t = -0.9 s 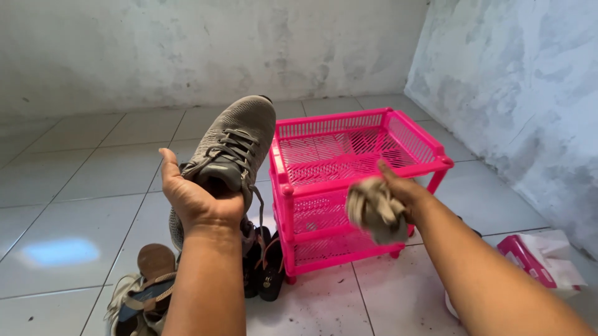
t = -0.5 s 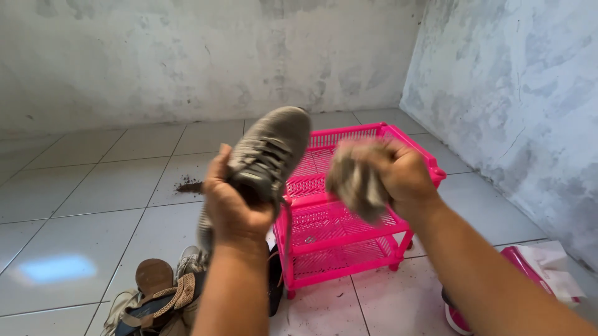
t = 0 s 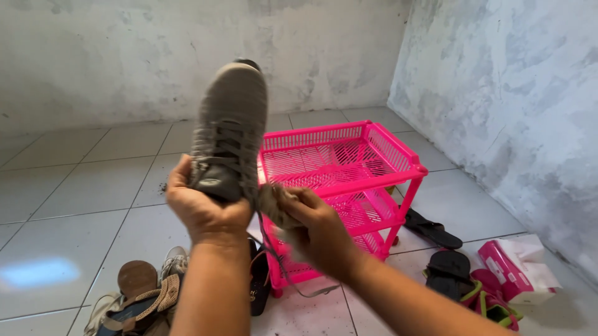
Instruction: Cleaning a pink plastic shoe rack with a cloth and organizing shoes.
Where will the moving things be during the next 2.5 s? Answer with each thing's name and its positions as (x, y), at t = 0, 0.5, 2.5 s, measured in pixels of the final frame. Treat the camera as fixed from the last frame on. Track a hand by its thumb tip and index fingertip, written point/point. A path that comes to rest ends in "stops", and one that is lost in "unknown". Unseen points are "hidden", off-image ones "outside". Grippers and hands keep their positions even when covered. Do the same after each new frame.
gray knit sneaker: (229, 133) (252, 141) (304, 201)
beige cleaning cloth: (278, 205) (292, 211) (340, 146)
left hand: (189, 155)/(209, 139) (208, 163)/(228, 147) (288, 150)/(309, 149)
right hand: (297, 218)/(281, 191) (300, 221)/(290, 191) (376, 170)/(343, 142)

